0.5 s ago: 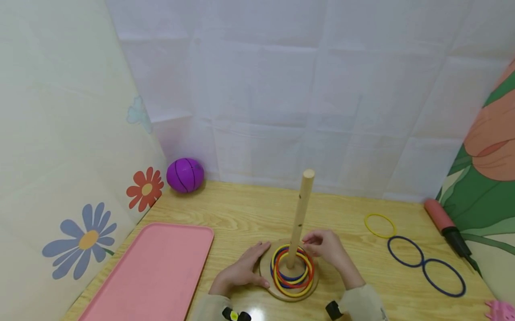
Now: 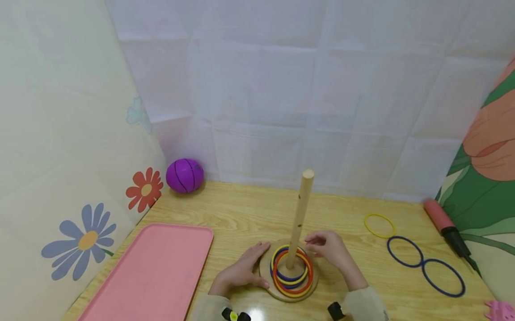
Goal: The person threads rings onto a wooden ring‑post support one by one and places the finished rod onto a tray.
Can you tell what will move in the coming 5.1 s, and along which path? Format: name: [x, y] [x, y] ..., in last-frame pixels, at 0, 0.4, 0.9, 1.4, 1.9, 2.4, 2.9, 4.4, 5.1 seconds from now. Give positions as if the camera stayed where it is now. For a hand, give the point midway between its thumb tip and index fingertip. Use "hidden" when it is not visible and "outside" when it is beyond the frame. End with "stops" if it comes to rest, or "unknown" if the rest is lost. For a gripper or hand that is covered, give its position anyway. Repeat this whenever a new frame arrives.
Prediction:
blue plastic ring: [443, 277] [443, 277] [443, 277] [443, 277] [443, 277] [443, 277] [443, 277] [437, 285] [437, 288]
right hand: [289, 242] [300, 239] [323, 233] [354, 231] [386, 233] [419, 241] [421, 250] [414, 264] [415, 268]

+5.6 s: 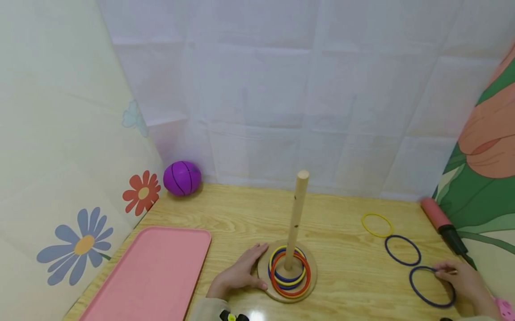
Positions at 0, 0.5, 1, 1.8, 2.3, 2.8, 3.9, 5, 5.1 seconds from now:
blue plastic ring: [432, 286] [433, 285] [427, 269] [388, 233] [367, 228] [348, 213] [308, 192] [299, 239] [298, 244]
right hand: [413, 269] [417, 267] [414, 248] [376, 213] [356, 205] [341, 192] [308, 177] [291, 221] [289, 225]

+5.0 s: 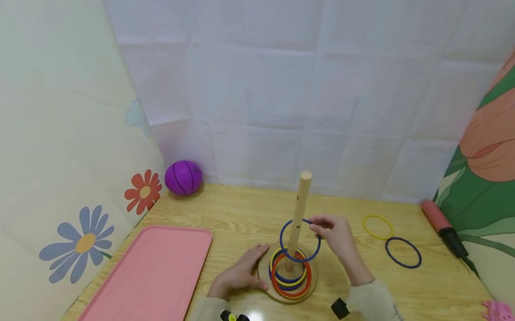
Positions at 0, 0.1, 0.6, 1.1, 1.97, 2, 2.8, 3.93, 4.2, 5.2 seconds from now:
blue plastic ring: [300, 240] [299, 245] [295, 263] [293, 272] stops
right hand: [292, 221] [290, 226] [284, 241] [281, 248] [291, 243] [293, 242] [343, 221] [385, 230] [387, 234] [391, 244]

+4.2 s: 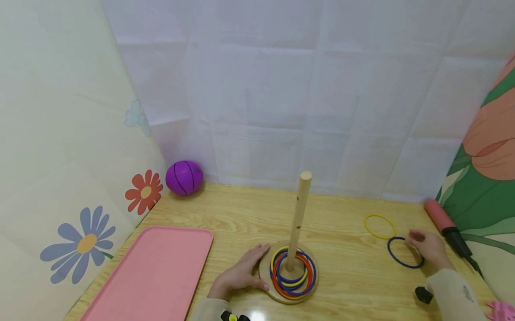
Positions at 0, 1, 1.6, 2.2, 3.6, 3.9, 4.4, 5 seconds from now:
blue plastic ring: [406, 252] [406, 257] [401, 260] [378, 239] [314, 201] [305, 195] [298, 207] [297, 234]
right hand: [389, 233] [394, 244] [386, 244] [365, 221] [313, 177] [304, 177] [297, 191] [289, 214]

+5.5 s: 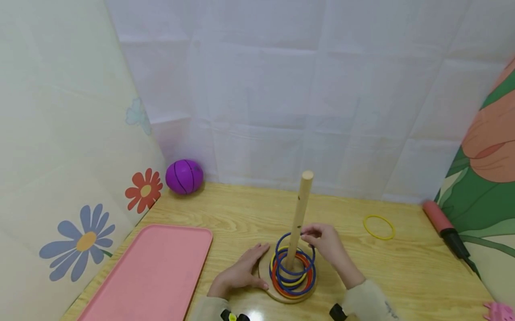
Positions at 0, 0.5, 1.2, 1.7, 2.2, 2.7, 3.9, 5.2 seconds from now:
blue plastic ring: [295, 253] [293, 264] [294, 270] stops
yellow plastic ring: [379, 227] [379, 227] [379, 227] [379, 227] [379, 227] [379, 227] [369, 235] [357, 250]
right hand: [284, 233] [284, 241] [289, 241] [313, 229] [337, 220] [362, 218] [355, 234] [346, 240]

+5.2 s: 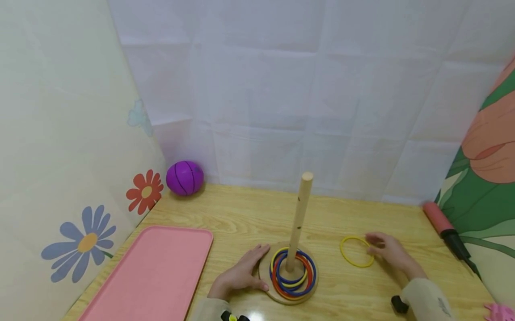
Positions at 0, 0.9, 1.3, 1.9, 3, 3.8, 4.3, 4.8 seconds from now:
yellow plastic ring: [357, 251] [358, 254] [351, 243] [339, 205] [318, 181] [299, 221] [299, 257] [296, 273]
right hand: [347, 241] [345, 239] [343, 230] [336, 197] [323, 177] [300, 216] [294, 241] [289, 254]

